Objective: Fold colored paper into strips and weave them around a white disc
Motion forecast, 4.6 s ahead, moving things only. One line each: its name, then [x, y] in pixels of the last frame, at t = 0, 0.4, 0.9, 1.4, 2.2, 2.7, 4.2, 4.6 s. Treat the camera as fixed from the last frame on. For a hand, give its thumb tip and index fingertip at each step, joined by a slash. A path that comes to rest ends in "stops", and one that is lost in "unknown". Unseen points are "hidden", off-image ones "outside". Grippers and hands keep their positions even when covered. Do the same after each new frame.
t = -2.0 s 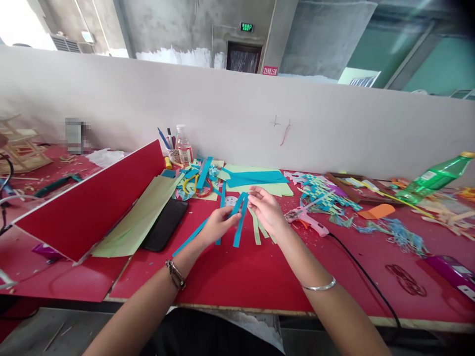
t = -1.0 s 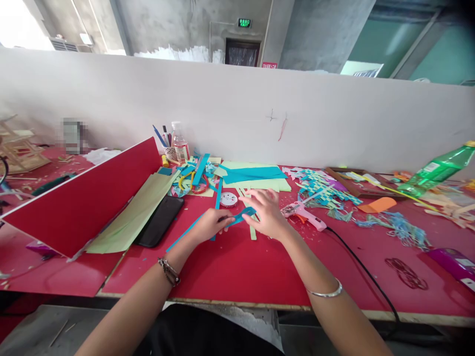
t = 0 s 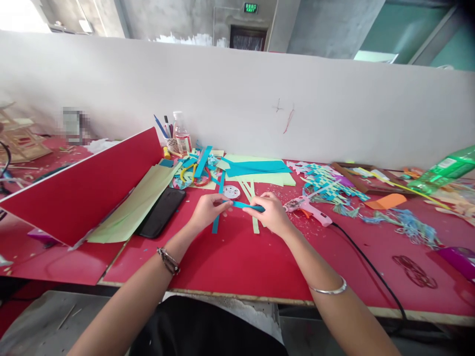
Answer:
blue paper strip: [242, 206] [240, 204] [240, 203] [241, 201] [243, 191] [241, 186] [187, 213] [187, 213]
blue paper strip: [219, 199] [219, 199] [219, 199] [219, 199] [219, 199] [219, 199] [219, 199] [191, 188]
left hand: [233, 202]/[230, 208] [231, 201]/[231, 203] [232, 201]/[229, 206] [230, 198]/[228, 204] [218, 189]/[220, 194] [214, 186]/[217, 191] [245, 227]/[243, 229] [242, 220]/[241, 225]
right hand: [245, 208]/[251, 211] [249, 204]/[249, 207] [249, 204]/[250, 206] [251, 205]/[249, 202] [262, 192]/[263, 195] [271, 186]/[270, 189] [214, 193]/[212, 191] [218, 188]/[214, 187]

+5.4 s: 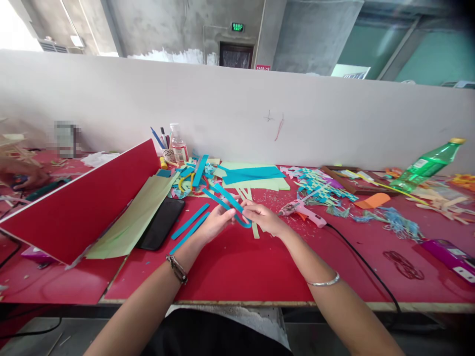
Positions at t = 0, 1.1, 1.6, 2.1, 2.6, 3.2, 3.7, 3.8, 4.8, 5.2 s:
blue paper strip: [233, 204] [227, 199] [225, 210] [225, 207] [227, 203] [229, 204] [229, 202] [228, 201] [226, 197] [225, 198]
left hand: [235, 209]/[241, 199] [232, 205]/[232, 205] [240, 215]/[239, 201] [233, 203]/[232, 207] [232, 203]/[233, 206] [230, 202]/[230, 210] [227, 199]/[227, 212] [225, 198]/[227, 209] [207, 192]/[211, 200] [203, 190]/[205, 198]
right hand: [245, 210]/[249, 223] [243, 207]/[241, 206] [241, 208]/[243, 215] [241, 208]/[241, 212] [239, 211]/[240, 216] [239, 210]/[242, 218] [240, 209]/[237, 218] [241, 208]/[238, 217] [247, 201]/[244, 208] [247, 201]/[247, 214]

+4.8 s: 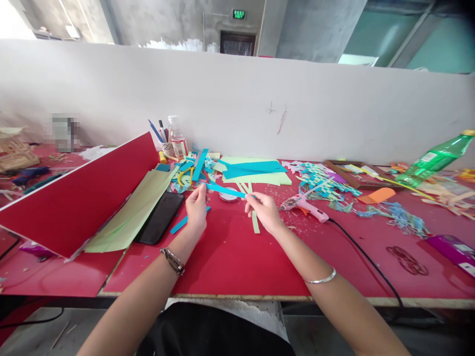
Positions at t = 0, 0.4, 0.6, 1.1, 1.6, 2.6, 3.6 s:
blue paper strip: [226, 191] [225, 191] [224, 191] [224, 191] [225, 188] [246, 224] hidden
left hand: [205, 185]/[209, 194] [202, 184]/[204, 192] [202, 184]/[204, 192] [202, 183]/[204, 192] [209, 184]/[213, 192] [237, 201]/[246, 211] unknown
right hand: [247, 195]/[244, 202] [247, 195]/[247, 208] [246, 195]/[248, 211] [247, 196]/[246, 210] [247, 195]/[243, 201] [248, 196]/[246, 195] [192, 179]/[192, 175]

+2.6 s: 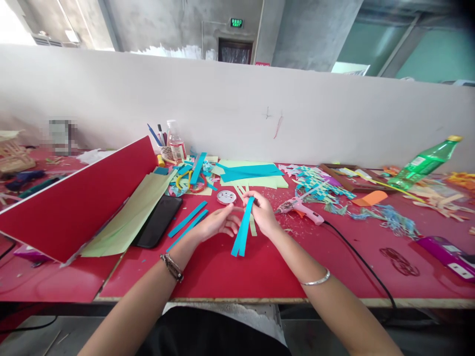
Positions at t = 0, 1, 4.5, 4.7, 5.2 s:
blue paper strip: [243, 227] hidden [205, 187] [209, 190] [226, 204]
scissors with yellow and red handles: [186, 178] [186, 178] [244, 200] [246, 200] [244, 205]
right hand: [245, 200]/[243, 199] [190, 183]/[191, 179] [237, 209]/[239, 212] [240, 206]/[242, 214] [233, 214]/[236, 211]

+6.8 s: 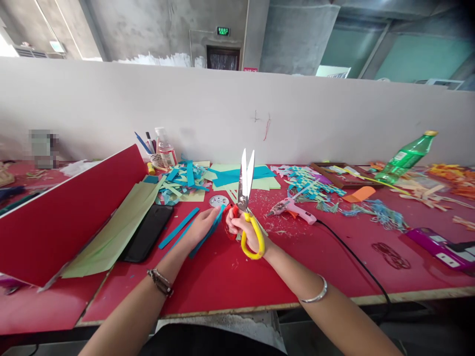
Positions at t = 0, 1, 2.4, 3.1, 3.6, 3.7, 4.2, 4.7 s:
blue paper strip: [209, 230] [231, 221] [209, 201] [201, 197] [225, 212] [228, 215] stops
scissors with yellow and red handles: [244, 208] [260, 201] [245, 204] [236, 216] [245, 203] [245, 201] [260, 199] [265, 197]
left hand: [219, 207]/[224, 215] [233, 223]/[232, 236] [213, 203]/[213, 199] [200, 197]/[200, 202] [225, 222]/[225, 230] [226, 224]/[225, 233] [232, 221]/[234, 233] [231, 225]/[233, 211]
right hand: [231, 220]/[233, 222] [243, 201]/[249, 206] [237, 208]/[242, 211] [229, 222]/[239, 224] [234, 211]/[236, 217] [235, 209]/[238, 217] [241, 211]/[246, 206] [247, 208]/[252, 203]

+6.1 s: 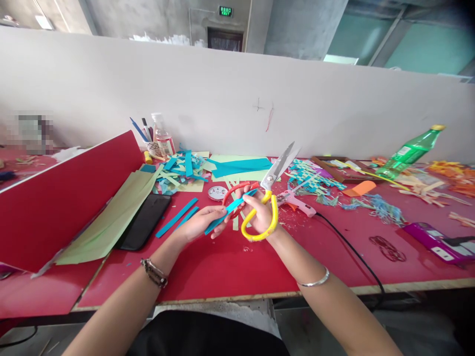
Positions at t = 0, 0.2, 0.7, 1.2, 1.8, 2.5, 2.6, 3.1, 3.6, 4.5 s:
blue paper strip: [229, 210] [229, 210] [234, 208] [219, 198] [210, 198] [209, 185] [206, 176] [216, 152] [230, 160] [228, 159]
scissors with yellow and red handles: [266, 189] [266, 189] [267, 188] [266, 189] [248, 197] [251, 194] [248, 193] [249, 191] [244, 203] [242, 202]
left hand: [228, 210]/[226, 222] [226, 207]/[231, 223] [229, 209]/[233, 223] [209, 204]/[221, 190] [210, 192]/[214, 192] [202, 175]/[205, 183] [199, 164]/[202, 174] [220, 129]/[216, 150] [226, 137]/[223, 157] [222, 139]/[221, 157]
right hand: [245, 197]/[248, 193] [246, 199]/[250, 194] [247, 198]/[251, 192] [244, 195]/[250, 193] [228, 207]/[235, 206] [232, 201]/[233, 203] [232, 200]/[231, 204] [235, 197]/[232, 205] [232, 206]/[234, 206] [231, 208]/[233, 205]

